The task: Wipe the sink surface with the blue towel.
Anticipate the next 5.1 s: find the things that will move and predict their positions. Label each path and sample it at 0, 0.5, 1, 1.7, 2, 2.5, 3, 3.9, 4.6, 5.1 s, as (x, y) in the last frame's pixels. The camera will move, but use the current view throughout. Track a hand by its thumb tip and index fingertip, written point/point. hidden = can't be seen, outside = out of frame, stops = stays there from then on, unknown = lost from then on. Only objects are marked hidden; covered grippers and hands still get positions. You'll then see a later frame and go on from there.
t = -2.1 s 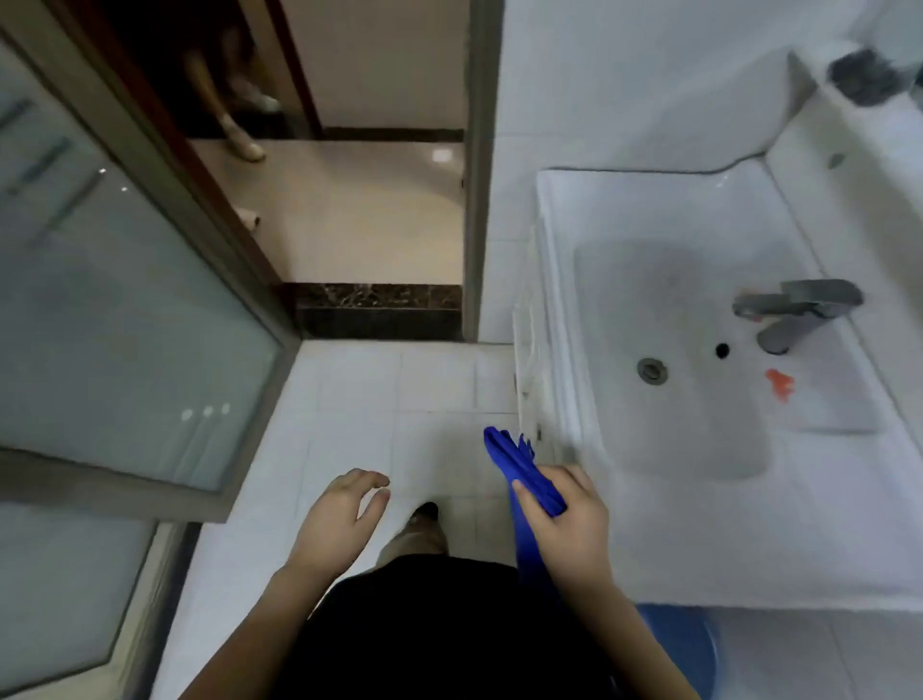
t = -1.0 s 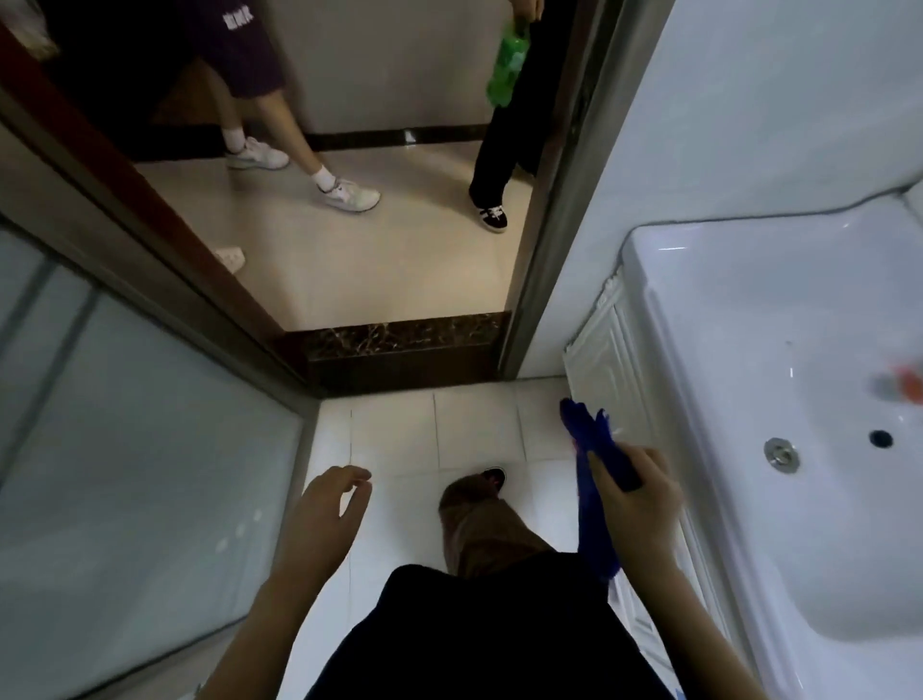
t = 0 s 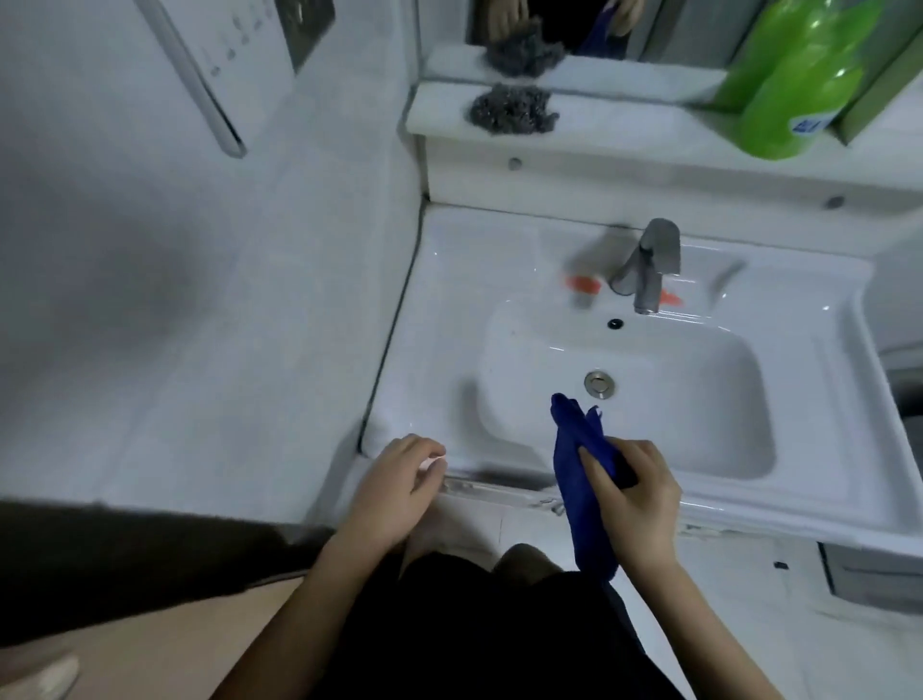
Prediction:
blue towel: (584, 476) (565, 378) (491, 364) (495, 365) (507, 348) (508, 394) (523, 395) (588, 423) (498, 400) (569, 294)
left hand: (442, 460)/(444, 459) (443, 378)/(436, 366) (435, 414)/(436, 413) (437, 426)/(436, 394) (440, 426)/(437, 394) (439, 424)/(437, 395) (438, 426)/(438, 397) (436, 424)/(436, 396) (437, 425)/(436, 396) (488, 325)/(485, 305)
right hand: (592, 458)/(589, 458) (564, 360)/(566, 359) (493, 342)/(497, 352) (490, 346)/(492, 347) (507, 328)/(509, 336) (498, 376)/(506, 383) (513, 384)/(516, 374) (574, 417)/(576, 406) (488, 390)/(493, 392) (582, 276)/(586, 278)

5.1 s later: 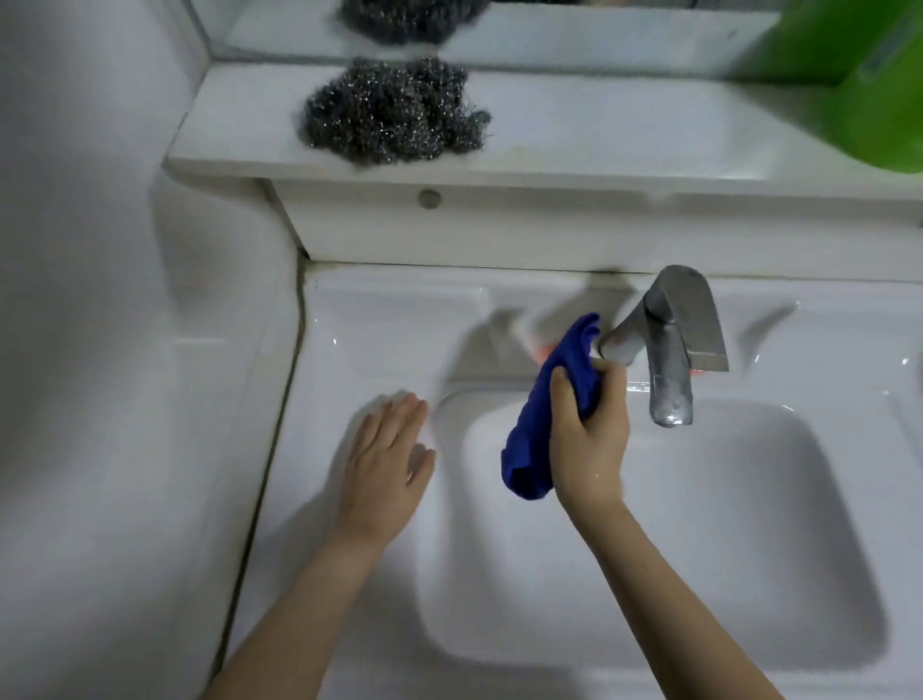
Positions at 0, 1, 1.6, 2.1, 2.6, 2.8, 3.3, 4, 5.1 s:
blue towel: (548, 408) (518, 366) (526, 373) (551, 377) (566, 376) (517, 362) (484, 368) (568, 383) outside
left hand: (426, 451)/(420, 410) (421, 452)/(419, 403) (421, 452)/(419, 403) (420, 452)/(419, 403) (421, 453)/(420, 403) (422, 453)/(419, 405) (422, 452)/(418, 404) (422, 449)/(420, 402) outside
right hand: (566, 377)/(572, 377) (520, 342)/(532, 345) (534, 345)/(542, 352) (563, 353)/(570, 360) (584, 352)/(594, 358) (529, 331)/(533, 345) (495, 341)/(503, 351) (583, 353)/(598, 359) outside

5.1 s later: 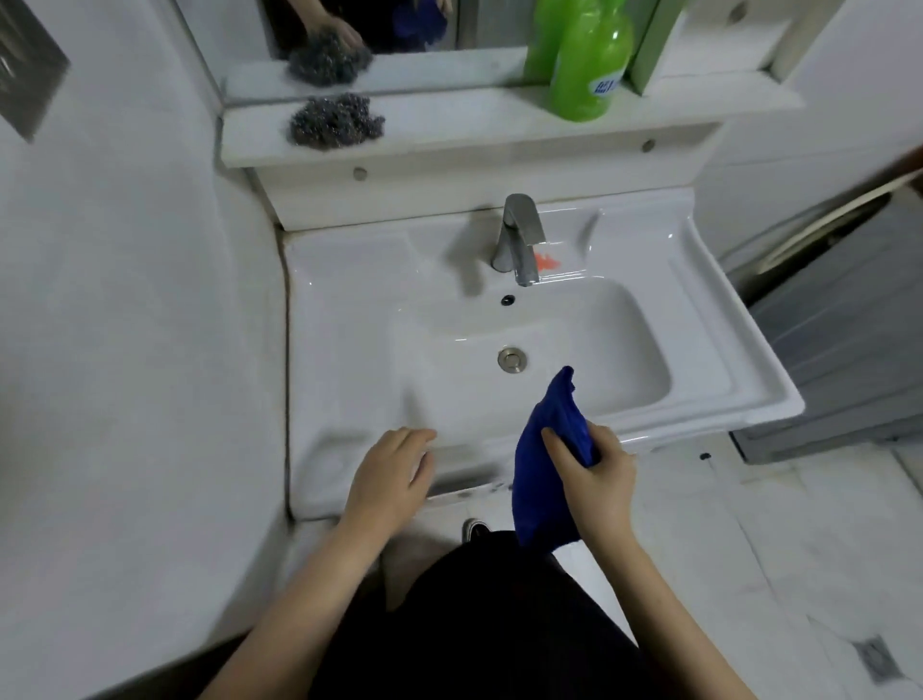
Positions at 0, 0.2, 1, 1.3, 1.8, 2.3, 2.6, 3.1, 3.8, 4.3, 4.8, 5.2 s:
blue towel: (548, 462) (578, 539) (756, 424) (710, 361) (607, 282) (535, 273) (544, 270) (545, 274) (604, 281) (550, 273) (643, 278) (561, 273)
left hand: (427, 453)/(432, 439) (438, 489)/(439, 475) (603, 444)/(584, 441) (584, 401)/(565, 404) (563, 416)/(544, 422) stops
right hand: (551, 433)/(555, 435) (583, 508)/(585, 512) (750, 397)/(758, 401) (703, 338)/(712, 342) (603, 265)/(611, 271) (535, 257)/(537, 260) (544, 255)/(547, 259) (543, 263)/(546, 263) (606, 279)/(614, 267) (547, 257)/(548, 257) (647, 266)/(648, 269) (560, 256)/(560, 259)

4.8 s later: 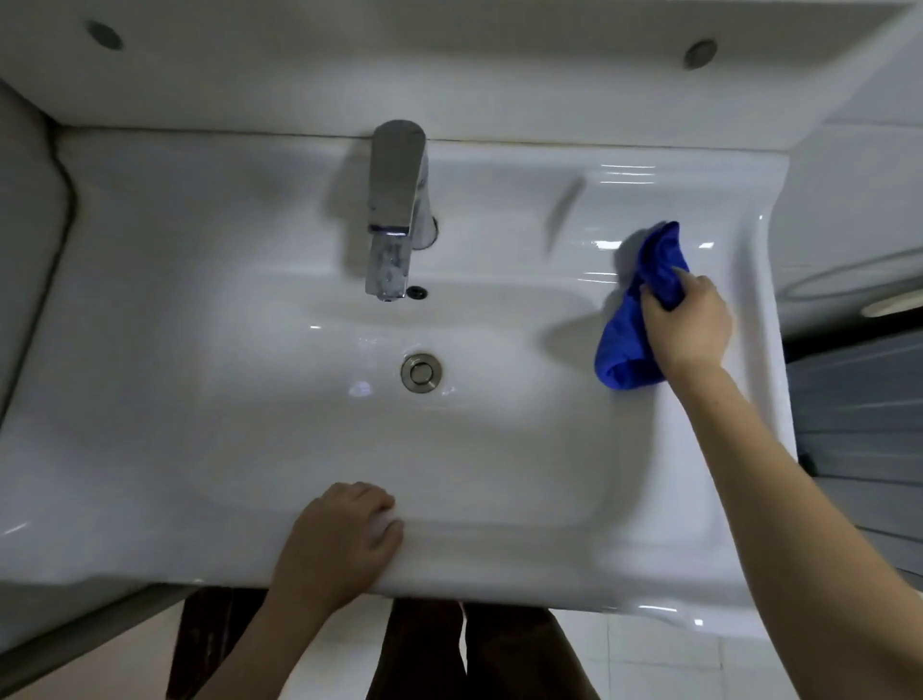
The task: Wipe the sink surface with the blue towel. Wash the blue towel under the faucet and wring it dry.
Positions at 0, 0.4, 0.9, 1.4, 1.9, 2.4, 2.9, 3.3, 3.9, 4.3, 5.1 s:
blue towel: (640, 310) (504, 271) (525, 317) (536, 470) (431, 412) (381, 359) (392, 342) (377, 337) (401, 360) (392, 352) (394, 364)
chrome faucet lever: (395, 175) (395, 175) (395, 175) (395, 175) (395, 175) (396, 158) stops
left hand: (395, 525)/(388, 514) (396, 523)/(389, 510) (397, 521)/(388, 509) (357, 520)/(371, 479) (359, 240)/(362, 226) (354, 173)/(369, 189) (372, 317)/(406, 321) (375, 311)/(400, 339) (378, 309)/(397, 328) (374, 319)/(400, 331) (379, 327)/(404, 340)
right hand: (653, 293)/(656, 295) (506, 244)/(511, 248) (520, 309)/(520, 305) (545, 413)/(540, 424) (452, 364)/(453, 379) (415, 309)/(403, 319) (421, 316)/(411, 314) (360, 322)/(372, 353) (427, 329)/(422, 345) (398, 342)/(400, 352) (391, 340)/(400, 361)

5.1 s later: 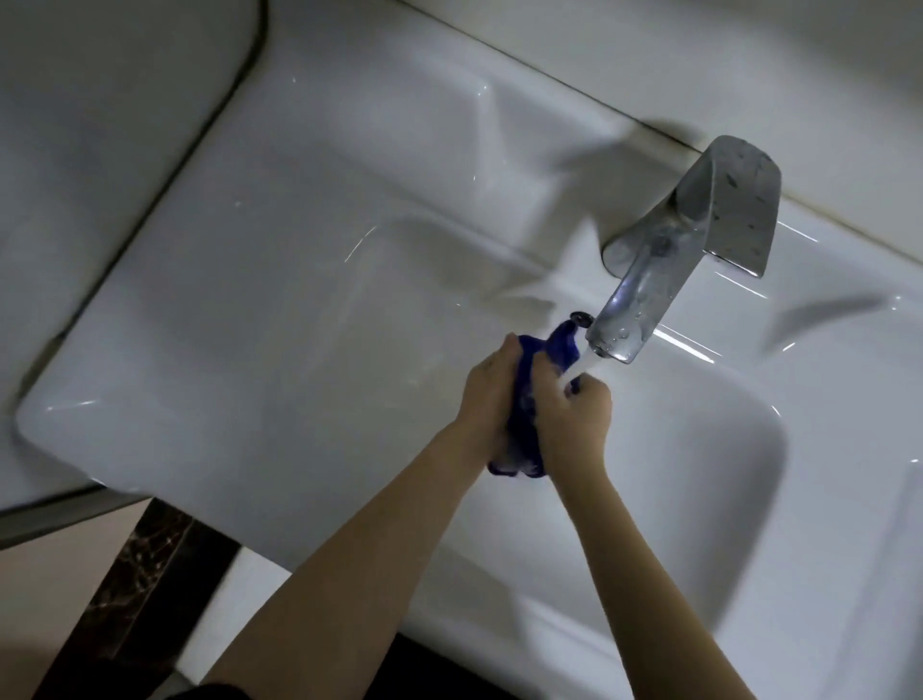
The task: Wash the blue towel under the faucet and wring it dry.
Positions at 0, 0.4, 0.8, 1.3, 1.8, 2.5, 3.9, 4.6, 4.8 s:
blue towel: (531, 395) (515, 403) (524, 394) (539, 416) (526, 402) (522, 409) (521, 414) (515, 415) (536, 433)
left hand: (528, 344)/(550, 371) (512, 353)/(538, 375) (537, 347)/(552, 378) (542, 361)/(553, 377) (532, 331)/(542, 360) (522, 347)/(533, 370) (530, 372)/(542, 395) (516, 360)/(531, 382) (528, 373)/(548, 400)
right hand: (540, 368)/(546, 402) (511, 377)/(515, 422) (533, 356)/(536, 403) (556, 343)/(576, 381) (544, 377)/(546, 412) (530, 356)/(532, 391) (533, 370)/(541, 408) (529, 385)/(530, 415) (567, 378)/(563, 401)

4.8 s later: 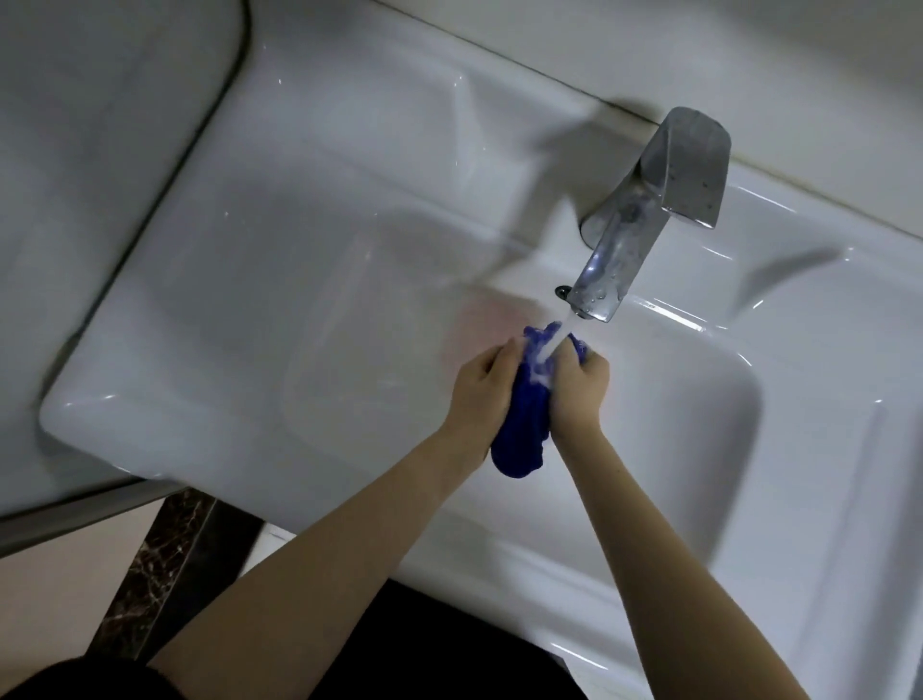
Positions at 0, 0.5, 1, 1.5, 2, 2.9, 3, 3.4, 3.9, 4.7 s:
blue towel: (529, 400) (472, 425) (476, 436) (545, 459) (619, 505) (545, 436) (550, 445) (560, 470) (544, 442) (531, 452)
chrome faucet lever: (697, 167) (699, 164) (688, 189) stops
left hand: (518, 344)/(538, 368) (452, 339)/(477, 339) (429, 321)/(492, 339) (553, 376)/(588, 411) (507, 474)/(629, 370) (525, 469)/(543, 459) (564, 511)/(576, 478) (613, 535)/(594, 508) (529, 493)/(528, 470) (489, 447)/(503, 432)
right hand: (555, 348)/(553, 368) (713, 207)/(755, 120) (655, 366)/(634, 358) (515, 464)/(494, 418) (614, 559)/(517, 509) (578, 436)/(577, 369) (573, 434)/(588, 372) (592, 395)/(606, 388) (566, 445)/(568, 412) (543, 482)/(534, 469)

